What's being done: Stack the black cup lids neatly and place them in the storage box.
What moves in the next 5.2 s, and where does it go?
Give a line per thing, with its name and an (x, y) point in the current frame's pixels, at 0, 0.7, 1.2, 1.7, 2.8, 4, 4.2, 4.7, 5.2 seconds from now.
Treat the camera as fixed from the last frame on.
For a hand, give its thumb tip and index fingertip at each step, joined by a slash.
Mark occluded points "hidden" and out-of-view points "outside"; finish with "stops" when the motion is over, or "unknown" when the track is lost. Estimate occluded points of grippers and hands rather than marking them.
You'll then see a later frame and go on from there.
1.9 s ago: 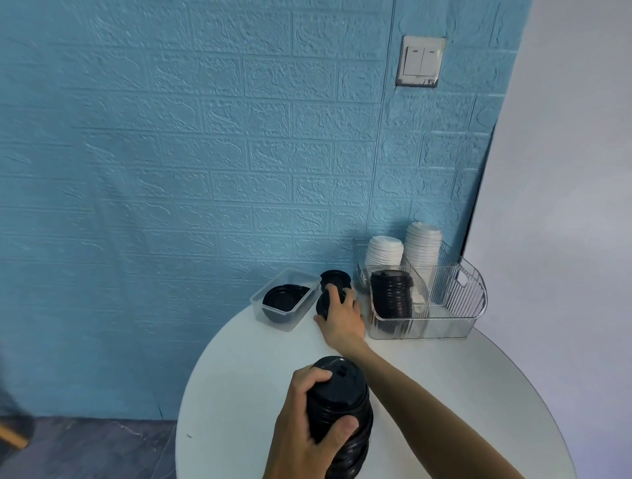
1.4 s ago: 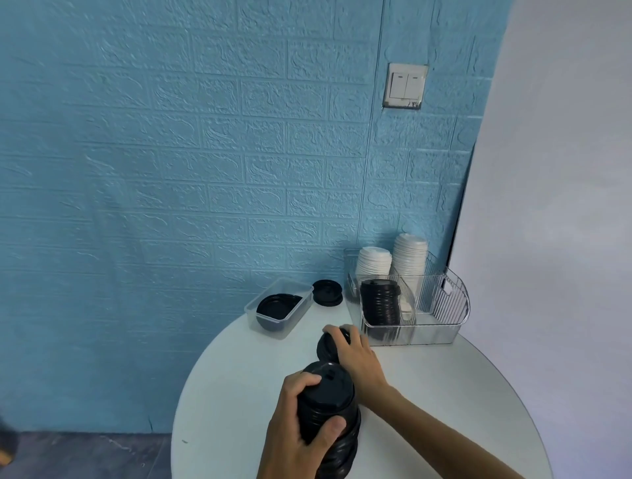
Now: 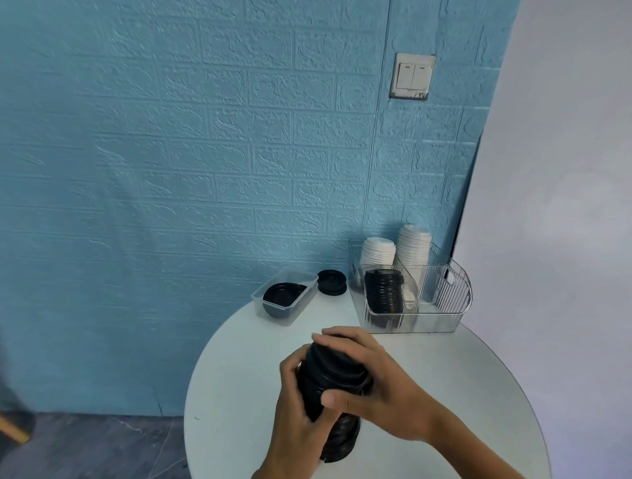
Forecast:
black cup lid: hidden hidden (368, 377) (367, 359) (331, 353) (333, 352) hidden hidden hidden
black cup lid: hidden hidden hidden hidden (367, 376) (364, 322) (337, 338) (337, 348) (335, 351)
left hand: (351, 392)/(316, 343) (346, 393)/(324, 351) (343, 395)/(325, 352) (343, 397)/(326, 352) (342, 394)/(325, 351) (343, 396)/(326, 350) (345, 394)/(324, 347) (347, 393)/(302, 337) (333, 386)/(322, 342)
right hand: (321, 397)/(314, 339) (333, 362)/(323, 327) (348, 383)/(338, 350) (360, 373)/(355, 338) (359, 349)/(349, 326) (371, 335)/(365, 310) (348, 354)/(340, 323) (340, 362)/(333, 335) (336, 363)/(324, 339)

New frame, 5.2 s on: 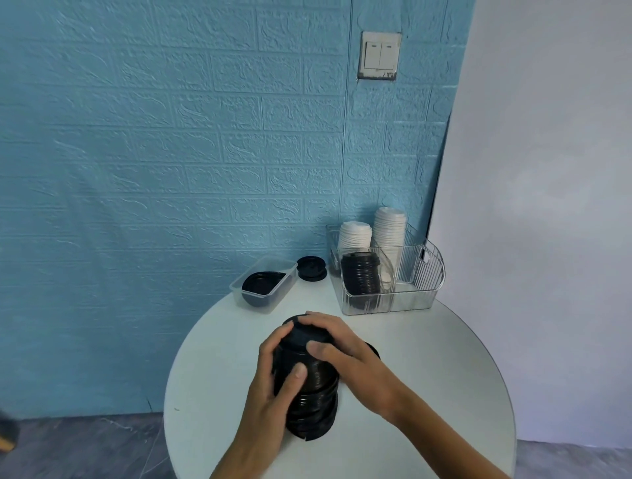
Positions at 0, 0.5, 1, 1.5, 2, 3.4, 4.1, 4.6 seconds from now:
tall stack of black cup lids: (307, 379) (309, 382) (314, 385) (342, 347) (413, 255) (428, 247) (417, 242) (418, 240)
black cup lid: (305, 333) (304, 335) (309, 339) (340, 304) (417, 214) (430, 220) (422, 222) (423, 220)
left hand: (306, 366)/(296, 325) (287, 341)/(298, 326) (296, 342)/(305, 331) (325, 308)/(333, 298) (403, 210)/(397, 212) (414, 225)/(409, 222) (406, 230)/(399, 223) (405, 228)/(397, 221)
right hand: (309, 344)/(297, 322) (313, 330)/(301, 324) (326, 335)/(308, 329) (359, 300)/(338, 295) (440, 206)/(413, 213) (448, 212)/(421, 224) (430, 226)/(424, 226) (434, 222)/(424, 223)

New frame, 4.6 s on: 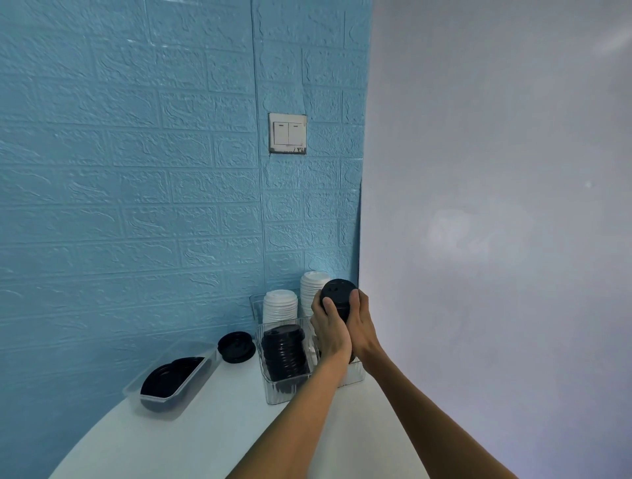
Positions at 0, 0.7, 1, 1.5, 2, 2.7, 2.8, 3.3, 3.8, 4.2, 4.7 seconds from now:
tall stack of black cup lids: (340, 309) (337, 326) (336, 326) (340, 326) (342, 328) (343, 328) (342, 329) (339, 330) (337, 330) (339, 328) (339, 334)
black cup lid: (339, 290) (335, 303) (333, 304) hidden hidden hidden hidden hidden hidden hidden hidden
left hand: (324, 299)/(319, 290) (323, 309)/(315, 299) (331, 315)/(314, 292) (344, 331)/(320, 292) (341, 356)/(321, 291) (340, 326)/(327, 293) (338, 329)/(330, 294) (341, 351)/(337, 343) (336, 380)/(341, 367) (347, 371)/(347, 359) (355, 386)/(358, 352)
right hand: (352, 290)/(346, 290) (349, 301)/(342, 303) (347, 301)/(346, 302) (331, 307)/(338, 297) (332, 308)/(341, 297) (331, 313)/(342, 288) (328, 320)/(334, 295) (331, 323)/(337, 301) (330, 323)/(335, 302) (332, 322)/(337, 300) (331, 327)/(335, 305)

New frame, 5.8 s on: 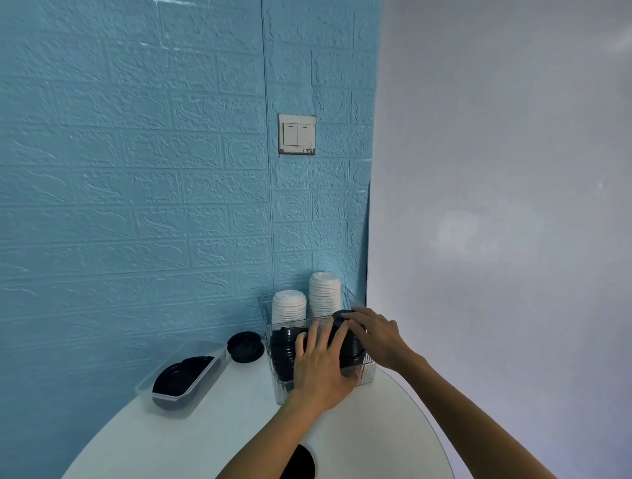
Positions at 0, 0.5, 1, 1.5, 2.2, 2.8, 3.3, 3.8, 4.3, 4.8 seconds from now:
black cup lid: (299, 464) (299, 464) (299, 464) (299, 464) (299, 464) (299, 464) (299, 464) outside outside outside
left hand: (359, 366)/(343, 317) (351, 364)/(344, 313) (357, 357)/(344, 307) (341, 340)/(333, 301) (336, 343)/(342, 303) (345, 340)/(340, 303) (277, 372)/(272, 332) (238, 471)/(237, 428) outside/(238, 424) outside/(245, 460)
right hand: (351, 318)/(343, 316) (355, 319)/(348, 312) (352, 320)/(352, 300) (349, 331)/(353, 309) (358, 324)/(358, 299) (354, 327)/(364, 296) (306, 382)/(307, 342) outside/(258, 443) (212, 477)/(220, 433) outside/(234, 462)

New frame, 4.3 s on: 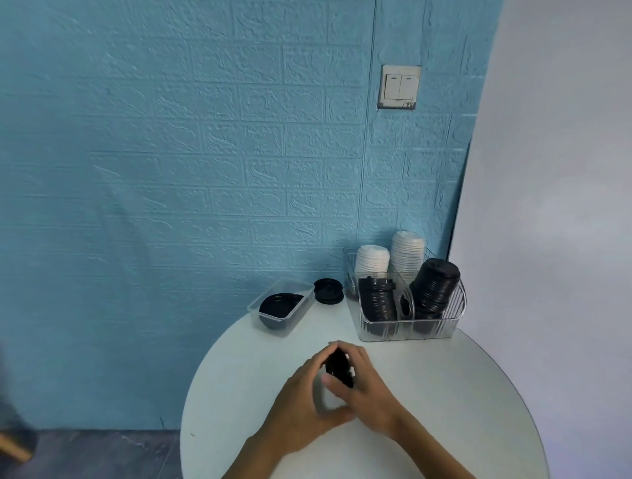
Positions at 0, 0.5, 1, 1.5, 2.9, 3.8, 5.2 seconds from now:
black cup lid: (339, 368) (325, 398) (325, 408) (320, 399) (322, 401) (323, 405) (325, 406)
small pile of black cup lids: (328, 290) (328, 290) (328, 290) (323, 289) (324, 290) (352, 371) (345, 369)
left hand: (358, 411)/(338, 344) (344, 429)/(341, 373) (345, 441)/(336, 381) (340, 422)/(325, 375) (338, 415)/(330, 373) (347, 442)/(324, 359) (340, 433)/(321, 357)
right hand: (321, 376)/(324, 347) (329, 402)/(329, 374) (333, 399)/(325, 375) (318, 304)/(321, 282) (314, 298)/(317, 284) (340, 384)/(333, 358) (333, 382)/(329, 367)

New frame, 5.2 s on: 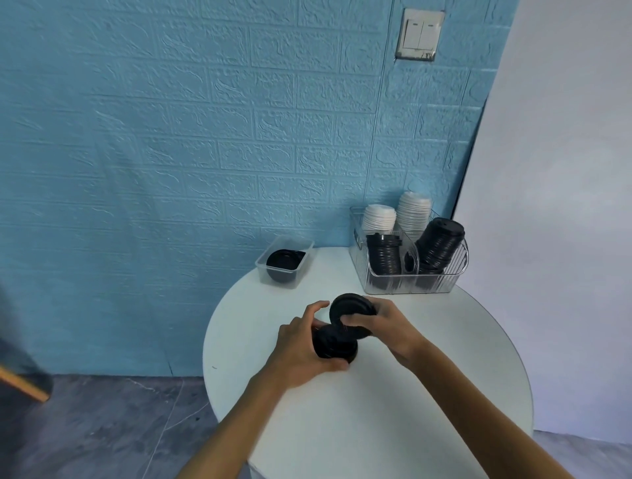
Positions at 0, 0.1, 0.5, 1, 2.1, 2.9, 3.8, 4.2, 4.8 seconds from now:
small pile of black cup lids: (353, 315) (348, 323) (346, 327) (336, 341) stops
few nested black cup lids: (284, 262) (284, 262) (284, 262) (284, 262) (281, 262) (332, 256) (347, 315) (344, 315) (355, 314)
left hand: (350, 366)/(331, 303) (351, 368)/(331, 305) (351, 368)/(333, 309) (350, 365)/(336, 318) (350, 357)/(331, 316) (349, 361)/(333, 317) (351, 361)/(337, 314) (350, 361)/(334, 323) (349, 354)/(337, 314)
right hand: (343, 324)/(340, 311) (337, 326)/(340, 310) (337, 323)/(340, 316) (334, 333)/(337, 328) (283, 268)/(286, 255) (325, 264)/(326, 242) (339, 344)/(332, 322) (338, 348)/(329, 328) (361, 312)/(363, 295)

